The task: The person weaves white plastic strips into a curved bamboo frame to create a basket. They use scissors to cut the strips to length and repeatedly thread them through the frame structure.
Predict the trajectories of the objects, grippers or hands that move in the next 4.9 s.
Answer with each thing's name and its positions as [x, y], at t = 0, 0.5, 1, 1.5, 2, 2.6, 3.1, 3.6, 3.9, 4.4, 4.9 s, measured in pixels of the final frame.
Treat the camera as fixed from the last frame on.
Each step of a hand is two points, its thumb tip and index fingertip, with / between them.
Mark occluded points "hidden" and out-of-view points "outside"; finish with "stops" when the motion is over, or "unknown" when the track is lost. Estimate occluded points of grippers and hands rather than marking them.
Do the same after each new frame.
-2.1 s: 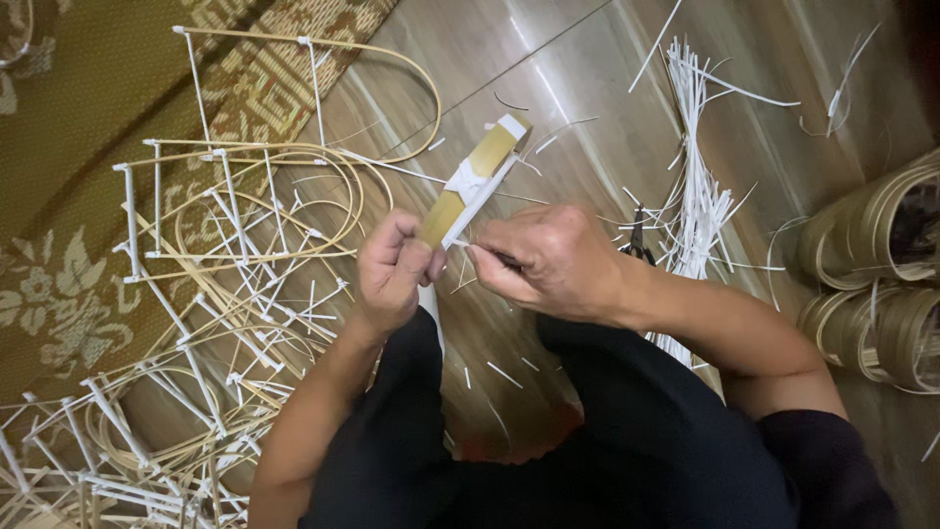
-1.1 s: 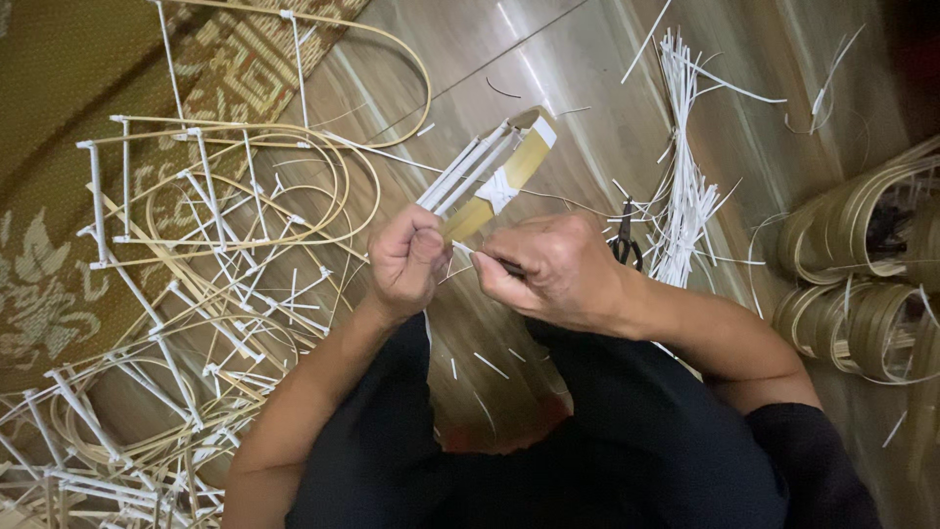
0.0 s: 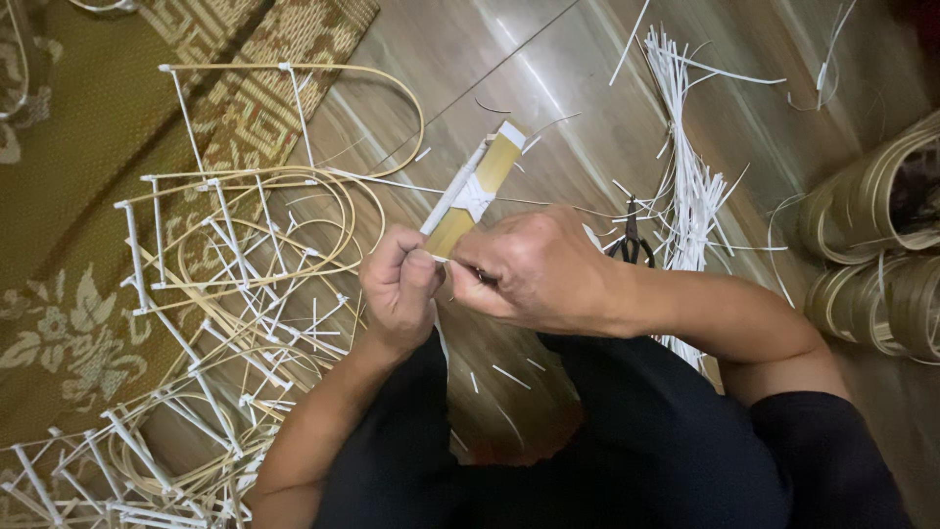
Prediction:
curved bamboo frame with white bindings: [467, 194] [461, 200] [528, 246] [450, 198] [489, 173] [484, 188] [429, 188] [477, 180] [496, 202] [545, 237] [413, 171]
white plastic binding strip: [441, 260] [412, 236] [427, 207] [413, 220] [360, 344] [409, 328] [387, 224] [445, 254] [448, 262] [450, 249] [396, 260]
left hand: [420, 254]/[431, 258] [381, 225]/[401, 237] [440, 246]/[461, 261] [451, 254]/[459, 263] [440, 233]/[444, 237] [432, 240]/[444, 254] [341, 200]/[352, 213] [423, 237]/[437, 253] [436, 259]/[449, 271] [472, 286]/[490, 288] [484, 273]/[477, 270]
right hand: [454, 271]/[471, 269] [443, 243]/[455, 247] [410, 190]/[413, 190] [512, 295]/[485, 253] [433, 312]/[392, 299] [495, 262]/[466, 252] [561, 318]/[542, 293] [443, 271]/[439, 243] [490, 240]/[482, 251] [426, 233]/[440, 227] [415, 286]/[409, 263]

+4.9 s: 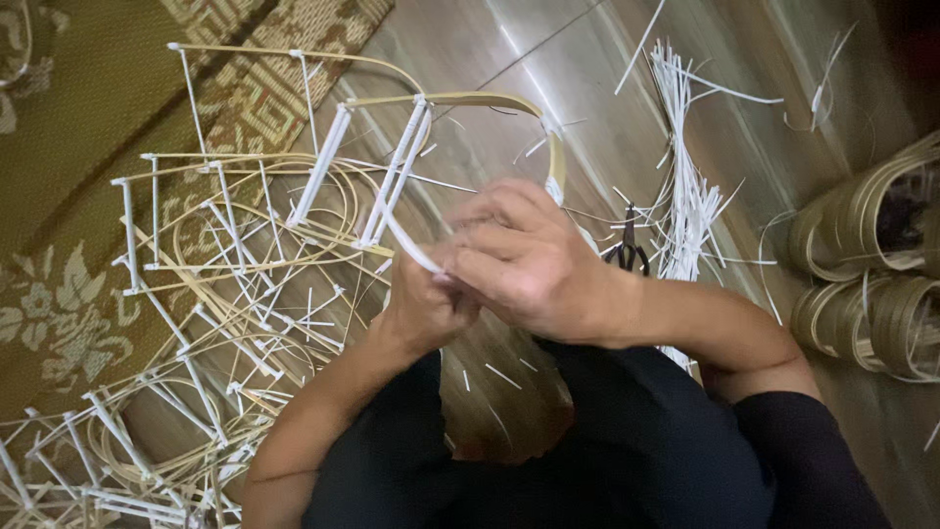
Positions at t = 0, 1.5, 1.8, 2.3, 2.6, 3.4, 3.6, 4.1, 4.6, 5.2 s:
curved bamboo frame with white bindings: [426, 165] [474, 183] [491, 192] [536, 240] [419, 191] [440, 187] [486, 190] [420, 162] [364, 146] [469, 179]
white plastic binding strip: [411, 247] [461, 258] [585, 324] [448, 244] [396, 259] [476, 259] [437, 319] [453, 391] [462, 355] [463, 298]
left hand: [491, 266]/[484, 265] [444, 248]/[442, 250] [468, 267]/[466, 262] [481, 281]/[497, 281] [470, 258]/[476, 255] [453, 253]/[448, 251] [447, 248]/[446, 257] [459, 246]/[452, 244] [460, 235]/[445, 238] [421, 235]/[424, 243]
right hand: [428, 274]/[424, 250] [468, 266]/[471, 253] [498, 244]/[496, 243] [450, 210]/[436, 177] [498, 293]/[486, 249] [504, 288]/[487, 281] [500, 291]/[481, 285] [506, 377]/[468, 355] [518, 350]/[488, 326] [514, 298]/[490, 283]

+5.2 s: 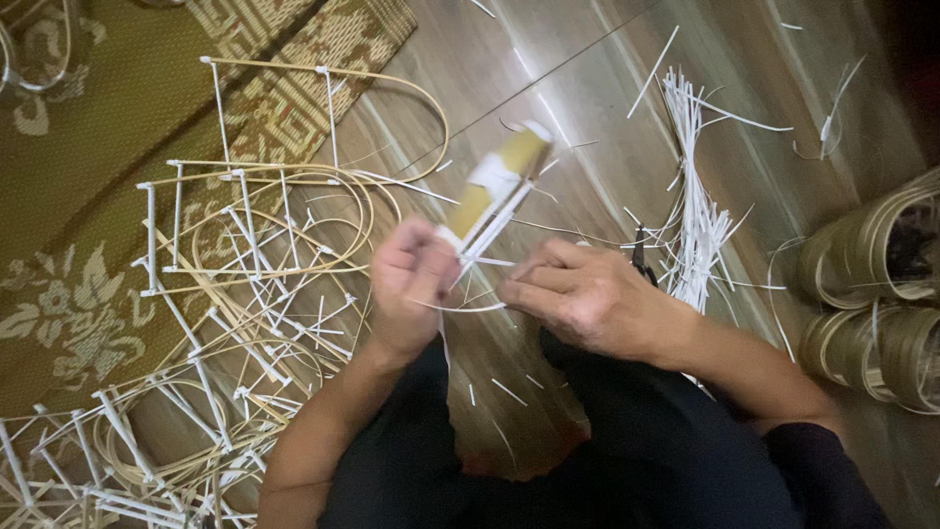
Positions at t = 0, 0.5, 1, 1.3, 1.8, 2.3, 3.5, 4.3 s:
curved bamboo frame with white bindings: [492, 188] [527, 202] [602, 276] [571, 233] [486, 199] [514, 188] [232, 320] [328, 270]
white plastic binding strip: [482, 306] [556, 377] [519, 274] [496, 244] [436, 289] [506, 265] [359, 182] [469, 239]
left hand: [442, 241]/[443, 249] [475, 254]/[473, 261] [526, 315]/[541, 318] [502, 276]/[523, 276] [509, 274]/[516, 254] [464, 251]/[483, 249] [378, 154]/[392, 163] [501, 222]/[510, 231]
right hand: [532, 308]/[509, 292] [496, 295]/[495, 262] [515, 267]/[509, 259] [502, 240]/[500, 225] [478, 297]/[460, 279] [523, 290]/[516, 284] [529, 196]/[514, 173] [511, 224]/[501, 216]

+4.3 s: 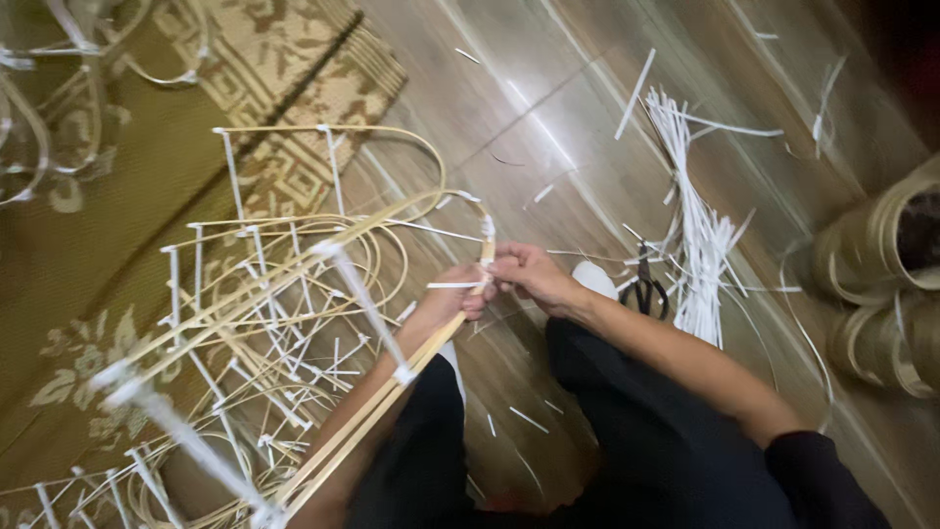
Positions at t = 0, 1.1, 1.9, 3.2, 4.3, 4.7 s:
curved bamboo frame with white bindings: [323, 331] [332, 343] [330, 353] [327, 361] [331, 363] [335, 375]
white plastic binding strip: [455, 285] [463, 291] [463, 289] [486, 299] hidden hidden
left hand: [483, 266]/[493, 273] [464, 318]/[463, 315] [469, 310]/[466, 306] [483, 307]/[474, 299] [494, 293]/[483, 288] [492, 292]/[488, 285]
right hand: [490, 267]/[482, 260] [488, 290]/[468, 261] [495, 295]/[479, 267] [491, 305]/[476, 265] [495, 314]/[482, 261] [500, 315]/[484, 261]

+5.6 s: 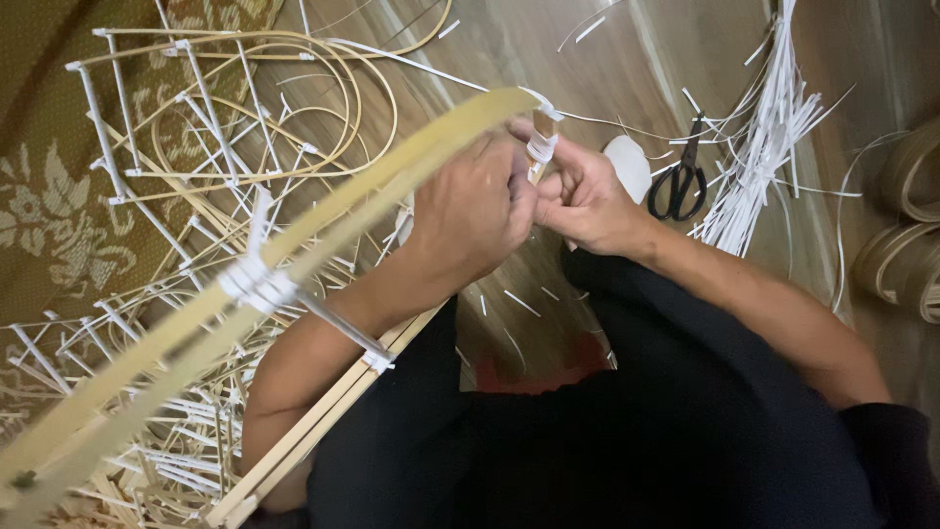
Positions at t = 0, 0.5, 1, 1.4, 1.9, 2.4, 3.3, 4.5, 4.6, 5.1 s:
curved bamboo frame with white bindings: [308, 287] [297, 284] [298, 286] [432, 311] [415, 311] [433, 308] [269, 157] [366, 58] [381, 67] [392, 72]
white plastic binding strip: hidden [516, 197] [540, 174] [483, 131] [486, 138] [489, 146] hidden [473, 132] [498, 140] [523, 183]
black scissors: [681, 176] [681, 176] [681, 176] [681, 176] [681, 176] [681, 176] [681, 176] [697, 188] [697, 180] [616, 135]
tied bundle of white strips: [783, 62] [783, 62] [783, 62] [783, 62] [783, 62] [783, 62] [783, 62] [783, 62] [783, 62] [632, 113]
left hand: [520, 180]/[516, 170] [540, 198]/[521, 171] [539, 193]/[522, 182] [446, 56]/[435, 48] [523, 193]/[519, 183] [472, 96]/[469, 98] [164, 6]/[193, 34] [338, 111]/[343, 112] [366, 131]/[359, 120] [403, 168]/[408, 156]
right hand: [527, 205]/[517, 120] [530, 208]/[520, 119] [534, 212]/[522, 125] [525, 206]/[529, 115] [531, 205]/[517, 147] [516, 202]/[510, 122] [641, 140]/[651, 122] [691, 221]/[708, 203] [693, 221]/[703, 202] [592, 187]/[595, 169]

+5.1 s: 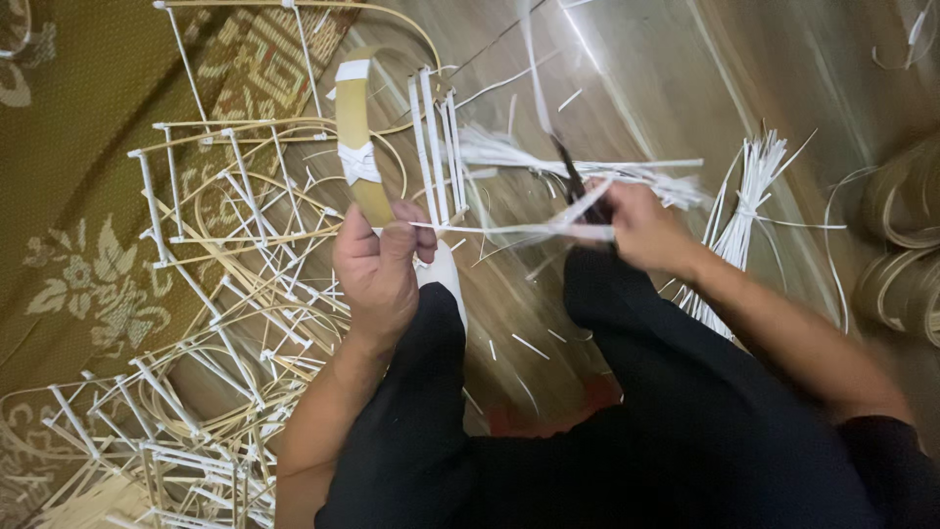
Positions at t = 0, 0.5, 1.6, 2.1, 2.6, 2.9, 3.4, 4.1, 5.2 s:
curved bamboo frame with white bindings: [389, 150] [389, 151] [409, 146] [410, 140] hidden hidden hidden hidden hidden
white plastic binding strip: [507, 229] [519, 216] [527, 199] [484, 91] [484, 91] [484, 91] hidden hidden hidden
black scissors: [576, 184] [589, 208] [478, 247] [630, 172] [650, 159] [642, 160] [561, 228] [561, 228] hidden
tied bundle of white strips: [573, 166] [548, 172] [548, 172] [548, 172] [548, 172] [548, 172] [548, 172] [687, 119] [701, 126]
left hand: [401, 223]/[405, 214] [394, 227]/[404, 214] [420, 229]/[436, 209] [408, 251]/[417, 252] [153, 146]/[105, 110] [388, 229]/[373, 205] [405, 256]/[396, 244] [388, 274]/[384, 267] [390, 321]/[379, 335]
right hand: [575, 229]/[576, 214] [604, 244]/[608, 216] [505, 228]/[517, 219] [631, 140]/[635, 169] [646, 171]/[659, 165] [658, 183]/[681, 180] [590, 163]/[599, 111] [724, 139]/[746, 142] [621, 176]/[628, 156]

